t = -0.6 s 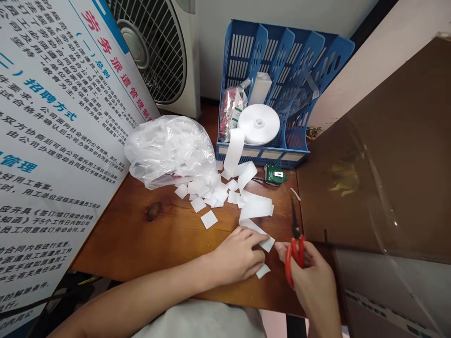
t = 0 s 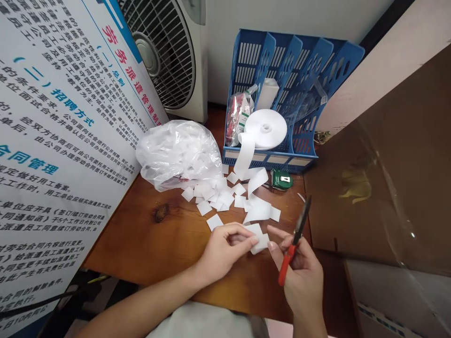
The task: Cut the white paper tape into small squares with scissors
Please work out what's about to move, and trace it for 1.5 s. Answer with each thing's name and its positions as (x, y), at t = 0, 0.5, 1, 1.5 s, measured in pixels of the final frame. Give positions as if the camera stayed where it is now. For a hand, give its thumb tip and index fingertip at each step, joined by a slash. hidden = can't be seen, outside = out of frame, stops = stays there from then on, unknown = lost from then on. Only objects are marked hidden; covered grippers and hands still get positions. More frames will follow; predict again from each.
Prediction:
red-handled scissors: (294, 244) (262, 239) (257, 233) (253, 239)
white paper tape strip: (258, 208) (252, 214) (249, 214) (247, 207)
small white paper square: (260, 244) (230, 256) (241, 253) (236, 240)
left hand: (259, 240)/(259, 244) (231, 249)/(223, 251) (244, 252)/(240, 241) (241, 240)/(240, 240)
right hand: (266, 246)/(278, 249) (254, 252)/(261, 255) (247, 248)/(251, 249) (249, 251)/(251, 252)

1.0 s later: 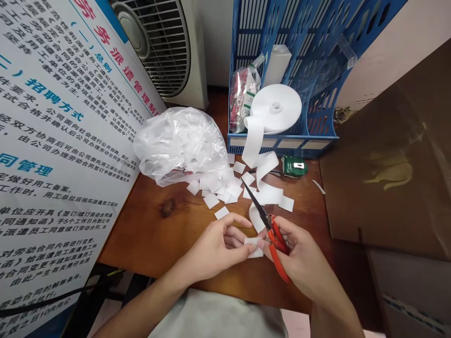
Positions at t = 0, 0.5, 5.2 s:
white paper tape strip: (259, 207) (257, 199) (246, 199)
small white paper square: (253, 248) (247, 234) (229, 230)
left hand: (256, 247)/(251, 235) (253, 235)/(251, 233) (229, 227)/(237, 222)

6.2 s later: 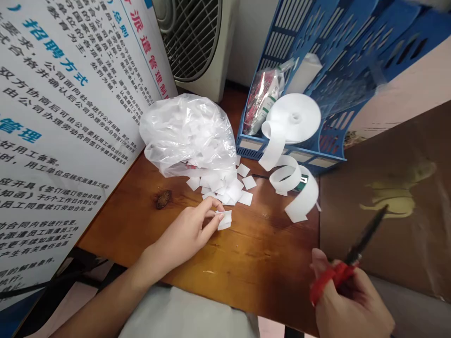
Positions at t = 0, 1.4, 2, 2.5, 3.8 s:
red-handled scissors: (349, 262) hidden (316, 259) (309, 269) (293, 257)
white paper tape strip: (285, 178) (255, 202) (251, 199) (254, 201) (251, 196)
small white paper square: (224, 220) (267, 256) (251, 240) (250, 237) (250, 228)
left hand: (225, 215)/(224, 218) (267, 249)/(262, 248) (252, 236)/(243, 237) (253, 231)/(244, 234) (253, 231)/(248, 229)

